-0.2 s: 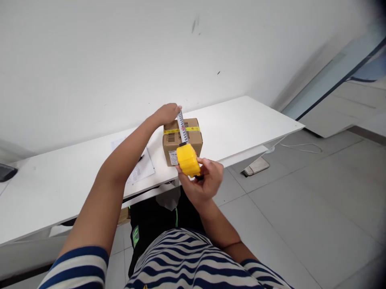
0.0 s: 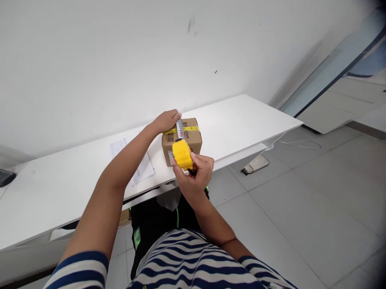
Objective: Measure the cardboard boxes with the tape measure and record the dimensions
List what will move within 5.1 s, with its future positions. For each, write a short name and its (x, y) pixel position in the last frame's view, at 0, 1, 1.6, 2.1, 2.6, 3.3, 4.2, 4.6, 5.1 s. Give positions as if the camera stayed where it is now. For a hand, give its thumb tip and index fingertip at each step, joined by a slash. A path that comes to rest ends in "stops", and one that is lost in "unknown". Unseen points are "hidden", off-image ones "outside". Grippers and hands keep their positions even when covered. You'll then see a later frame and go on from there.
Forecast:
yellow tape measure: (183, 154) (183, 151) (182, 176) (222, 161) (216, 153) (212, 145) (211, 133) (211, 133) (177, 200)
cardboard box with yellow tape: (182, 137) (182, 137) (182, 137) (161, 143) (177, 152) stops
left hand: (181, 114)/(177, 122) (178, 111)/(177, 118) (182, 152)/(178, 152) (155, 160)/(138, 141) (166, 172)/(153, 156) (147, 148)/(139, 155) (161, 140)/(152, 151) (159, 142)/(154, 151) (145, 189)/(152, 202)
right hand: (175, 160)/(189, 153) (176, 156)/(187, 143) (180, 176)/(189, 165) (206, 166)/(221, 158) (199, 166)/(213, 149) (208, 156)/(220, 135) (211, 141)/(216, 122) (210, 141)/(215, 123) (180, 204)/(179, 181)

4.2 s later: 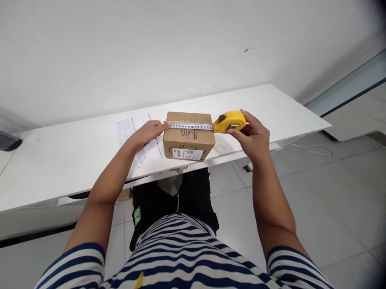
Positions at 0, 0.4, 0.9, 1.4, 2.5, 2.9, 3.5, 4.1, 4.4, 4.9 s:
yellow tape measure: (230, 122) (230, 123) (185, 189) (107, 181) (136, 135) (138, 135) stops
red and black pen: (138, 153) (138, 153) (138, 153) (138, 153) (156, 155) stops
left hand: (172, 123)/(160, 134) (169, 126)/(162, 135) (153, 174)/(157, 187) (87, 178)/(112, 170) (145, 140)/(137, 133) (147, 141)/(139, 133) stops
right hand: (226, 131)/(237, 110) (225, 132)/(236, 111) (187, 192)/(192, 170) (134, 183)/(125, 167) (140, 155)/(154, 160) (141, 155)/(155, 160) (142, 154)/(155, 160) stops

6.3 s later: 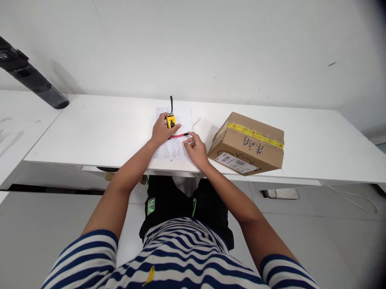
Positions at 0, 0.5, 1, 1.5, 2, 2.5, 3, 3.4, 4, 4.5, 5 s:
yellow tape measure: (171, 121) (171, 121) (172, 123) (186, 120) (204, 136) (217, 144) (208, 144) (218, 150) (297, 200) (366, 152) (315, 142)
sheet of paper with notes: (174, 138) (174, 138) (174, 138) (173, 151) (206, 144) stops
left hand: (179, 125)/(171, 116) (179, 125)/(171, 116) (181, 127)/(172, 119) (199, 132)/(184, 111) (215, 147)/(202, 124) (223, 178)/(224, 126) (205, 160)/(213, 128) (212, 150)/(236, 140) (286, 178)/(252, 185) (233, 107)/(210, 115) (242, 119)/(221, 127)
right hand: (185, 141)/(187, 132) (184, 141)/(186, 134) (183, 142)/(185, 134) (191, 140)/(192, 117) (224, 153)/(207, 124) (225, 136)/(207, 126) (218, 147)/(198, 129) (193, 182)/(222, 146) (275, 220)/(330, 190) (329, 157)/(349, 147) (293, 147)/(308, 137)

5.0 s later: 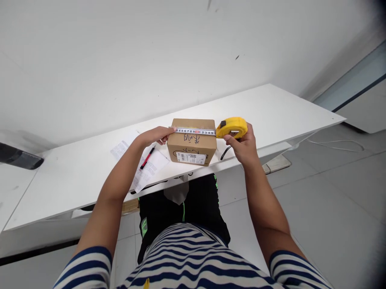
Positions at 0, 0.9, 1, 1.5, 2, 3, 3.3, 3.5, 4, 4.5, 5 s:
yellow tape measure: (233, 128) (189, 181) (183, 174) (189, 157) (192, 165) (225, 169) (227, 162) (214, 177) (248, 136) (233, 121) (236, 118)
cardboard box with yellow tape: (192, 142) (192, 142) (192, 142) (192, 142) (192, 142) (184, 129) (195, 137) stops
left hand: (178, 129)/(170, 139) (189, 101)/(185, 108) (193, 109)/(188, 116) (197, 118)/(188, 124) (191, 104)/(186, 112) (178, 134)/(169, 124) (188, 154)/(170, 136) (185, 160)/(186, 160) (163, 116)/(158, 127) (180, 123)/(173, 127) (171, 121)/(169, 125)
right hand: (221, 136)/(232, 124) (179, 182)/(195, 162) (173, 178)/(190, 162) (172, 160)/(191, 140) (184, 168)/(200, 154) (207, 170)/(229, 168) (208, 166)/(229, 159) (200, 182)/(216, 163) (236, 145)/(254, 127) (233, 128)/(244, 109) (234, 133)/(251, 106)

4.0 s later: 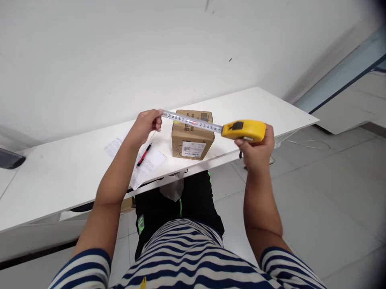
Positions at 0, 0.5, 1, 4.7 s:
yellow tape measure: (244, 131) (229, 118) (234, 114) (137, 137)
red and black pen: (144, 156) (144, 156) (144, 156) (130, 172)
left hand: (163, 111)/(158, 122) (179, 120)/(172, 123) (170, 117)/(168, 120) (138, 133)/(138, 136)
right hand: (232, 140)/(249, 123) (229, 125)/(238, 108) (232, 128)/(247, 103) (143, 169)/(158, 173)

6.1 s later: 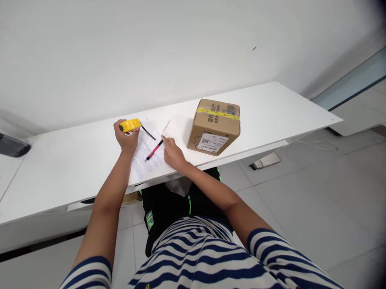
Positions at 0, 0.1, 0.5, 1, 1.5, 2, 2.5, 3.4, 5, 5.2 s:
yellow tape measure: (130, 125) (131, 121) (219, 168) (277, 142) (259, 110) (258, 109) stops
red and black pen: (154, 150) (150, 142) (150, 142) hidden hidden hidden hidden hidden hidden hidden
left hand: (160, 121)/(161, 134) (173, 127)/(175, 135) (223, 184)/(218, 150) (224, 113)/(211, 115) (200, 102)/(190, 110) (205, 103)/(193, 112) (198, 104)/(188, 111) (197, 107)/(185, 116) (199, 105)/(192, 119) (199, 106)/(191, 119)
right hand: (165, 149)/(159, 137) (161, 151)/(156, 139) (222, 167)/(212, 151) (257, 153)/(277, 130) (257, 116)/(270, 97) (253, 119)/(268, 97) (254, 115)/(265, 95) (255, 116)/(260, 96) (254, 118)/(266, 96) (254, 119)/(266, 96)

